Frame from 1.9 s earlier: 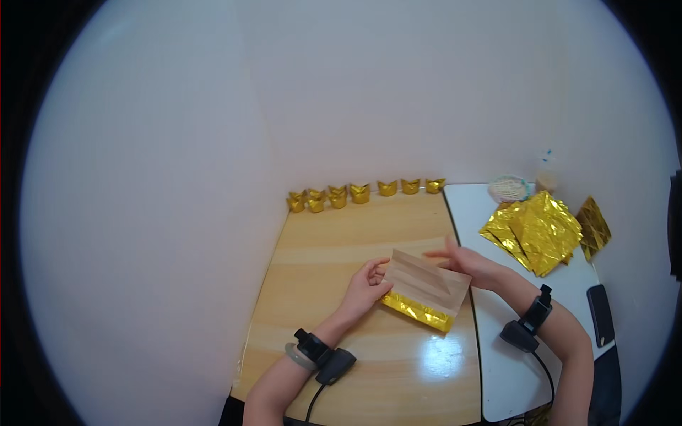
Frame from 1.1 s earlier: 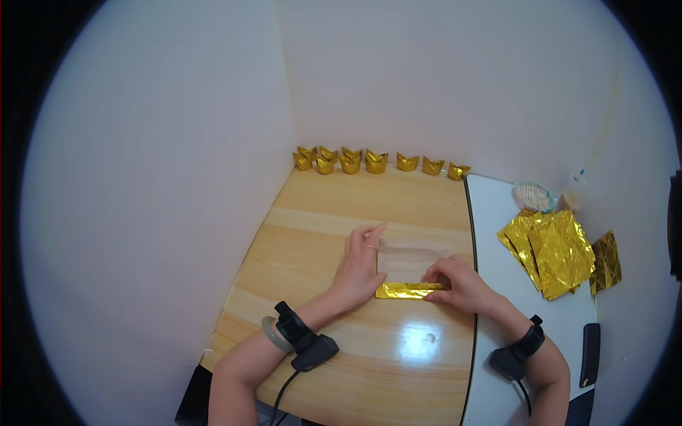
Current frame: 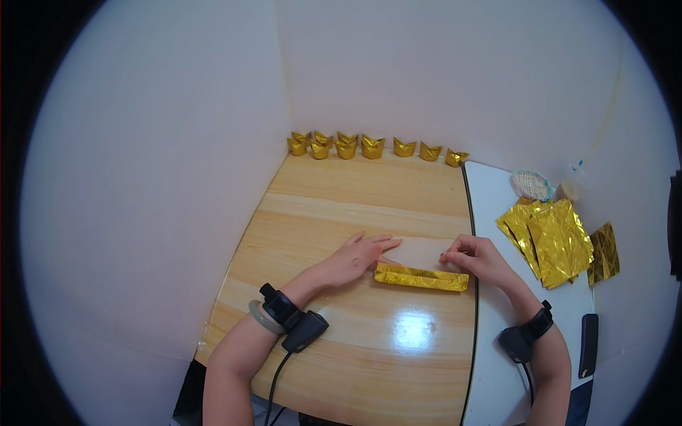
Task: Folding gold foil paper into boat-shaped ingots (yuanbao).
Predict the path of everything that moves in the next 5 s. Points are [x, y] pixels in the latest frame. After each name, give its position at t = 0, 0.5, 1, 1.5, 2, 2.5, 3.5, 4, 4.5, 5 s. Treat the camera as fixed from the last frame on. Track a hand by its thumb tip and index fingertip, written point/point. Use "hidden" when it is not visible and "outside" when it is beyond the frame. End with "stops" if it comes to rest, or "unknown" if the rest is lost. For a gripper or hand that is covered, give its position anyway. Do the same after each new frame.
gold foil paper sheet with brown backing: [422, 266] [420, 263] [419, 253] stops
left hand: [382, 252]/[399, 258] [386, 281]/[392, 272] [389, 258]/[398, 232] [397, 279]/[412, 263] [403, 295]/[421, 269] [404, 297]/[422, 268] unknown
right hand: [446, 270]/[446, 258] [445, 275]/[452, 264] [444, 256]/[451, 233] [444, 259]/[442, 240] [447, 255]/[452, 239] [447, 259]/[450, 246] [448, 257]/[454, 238] [446, 256]/[453, 241] [442, 247]/[440, 241] [444, 244]/[444, 240]

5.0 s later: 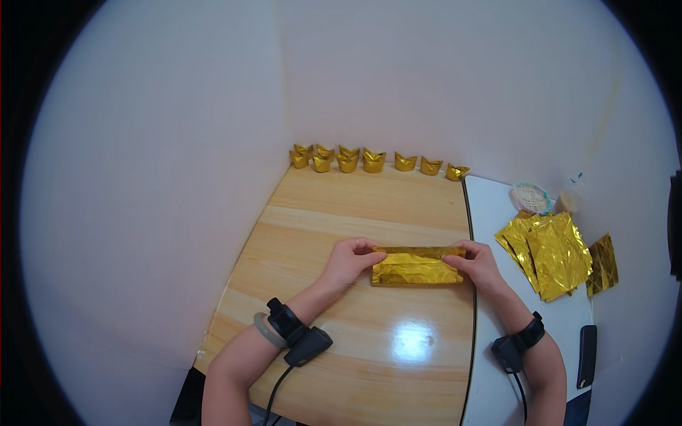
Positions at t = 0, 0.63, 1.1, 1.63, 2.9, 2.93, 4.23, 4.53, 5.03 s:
left hand: [383, 254]/[382, 250] [379, 249]/[378, 245] [376, 248]/[376, 243] [378, 248]/[376, 242] [371, 250]/[370, 246] [372, 252]/[371, 249] [391, 289]/[387, 281] [392, 292]/[416, 286] [387, 293]/[412, 291]
right hand: [444, 259]/[443, 254] [453, 249]/[452, 247] [453, 249]/[451, 249] [455, 248]/[453, 247] [460, 253]/[459, 246] [460, 255]/[459, 248] [442, 280]/[441, 271] [430, 293]/[419, 272] [420, 306]/[429, 257]

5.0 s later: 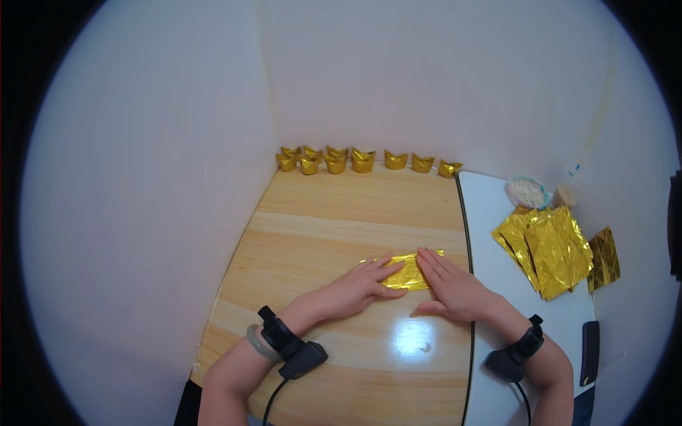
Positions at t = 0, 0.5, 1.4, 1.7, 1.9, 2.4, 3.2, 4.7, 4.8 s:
gold foil paper sheet with brown backing: [405, 272] [403, 269] [410, 271] [409, 271] [401, 266] [415, 266] [398, 266] [415, 249] [418, 238]
left hand: [380, 297]/[406, 294] [388, 296]/[407, 293] [385, 292]/[406, 291] [433, 259]/[438, 228] [454, 259]/[441, 229] [422, 268]/[408, 237] [392, 280]/[375, 241] [395, 244]/[395, 235] [396, 244]/[396, 237]
right hand: [415, 309]/[423, 257] [404, 311]/[408, 259] [418, 300]/[430, 247] [413, 302]/[426, 245] [413, 306]/[420, 251] [412, 303]/[429, 246] [392, 301]/[395, 252] [441, 251]/[437, 241] [449, 252]/[442, 240]

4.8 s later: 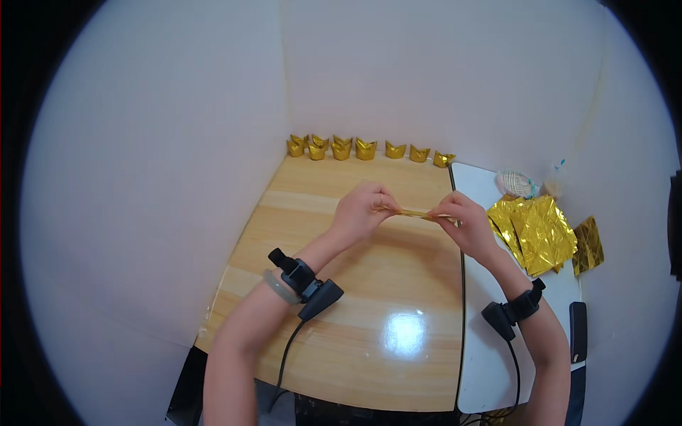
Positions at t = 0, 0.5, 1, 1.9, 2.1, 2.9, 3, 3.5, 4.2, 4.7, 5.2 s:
gold foil paper sheet with brown backing: [413, 214] [406, 251] [407, 251] [404, 243] [404, 243] [402, 256] [401, 257] [400, 260] [399, 252] stops
left hand: [394, 218]/[393, 213] [392, 267]/[404, 241] [389, 267]/[388, 223] [386, 276]/[402, 257] [386, 280]/[401, 264] [387, 291]/[395, 286] [390, 290]/[395, 284] [391, 293]/[391, 284] [400, 272]/[393, 266] [401, 266]/[393, 262] [396, 271]/[416, 262]
right hand: [441, 227]/[435, 216] [408, 293]/[408, 246] [430, 291]/[440, 239] [422, 292]/[420, 255] [419, 302]/[419, 257] [428, 292]/[420, 282] [429, 288]/[423, 277] [433, 292]/[430, 283] [429, 281]/[437, 272] stops

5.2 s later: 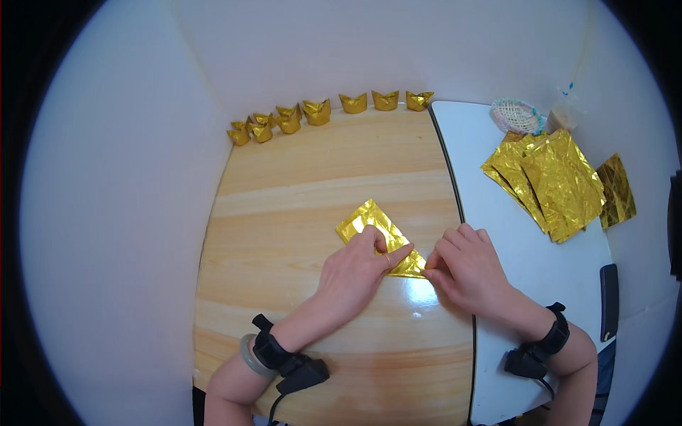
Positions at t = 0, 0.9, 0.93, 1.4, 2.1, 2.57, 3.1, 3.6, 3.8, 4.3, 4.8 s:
gold foil paper sheet with brown backing: [382, 241] [384, 241] [384, 240] [387, 241] [386, 241] [389, 241] [395, 249] [411, 244] [417, 247] [415, 273] [414, 267]
left hand: [386, 267]/[409, 250] [392, 264]/[410, 244] [392, 264]/[409, 242] [378, 269]/[400, 243] [381, 267]/[403, 244] [381, 266]/[404, 242] [381, 273]/[398, 271] [392, 281]/[394, 256] [396, 277]/[397, 251] [381, 285]/[398, 261] [380, 275]/[387, 256]
right hand: [431, 273]/[440, 267] [408, 336]/[411, 283] [407, 338]/[412, 282] [407, 347]/[417, 282] [406, 356]/[409, 280] [409, 364]/[405, 280] [452, 382]/[439, 301] [420, 353]/[408, 311] [414, 351]/[404, 288] [434, 268]/[435, 230] [435, 272]/[434, 254]

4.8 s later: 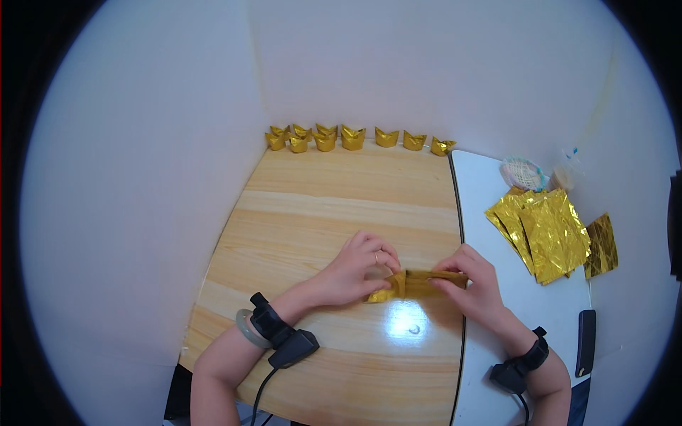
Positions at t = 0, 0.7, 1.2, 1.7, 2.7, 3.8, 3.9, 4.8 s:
gold foil paper sheet with brown backing: [417, 284] [413, 287] [407, 280] [408, 281] [410, 276] [402, 278] stops
left hand: [385, 288]/[395, 272] [387, 296]/[388, 273] [391, 300]/[409, 286] [398, 306]/[414, 279] [383, 280]/[400, 264] [385, 296]/[397, 297] [385, 296]/[398, 297] [381, 299]/[405, 300]
right hand: [434, 292]/[437, 275] [445, 310]/[434, 296] [433, 284]/[440, 279] [431, 284]/[437, 276] [446, 289]/[428, 267] [421, 269]/[427, 265] [420, 269]/[426, 265] [413, 268]/[421, 263]

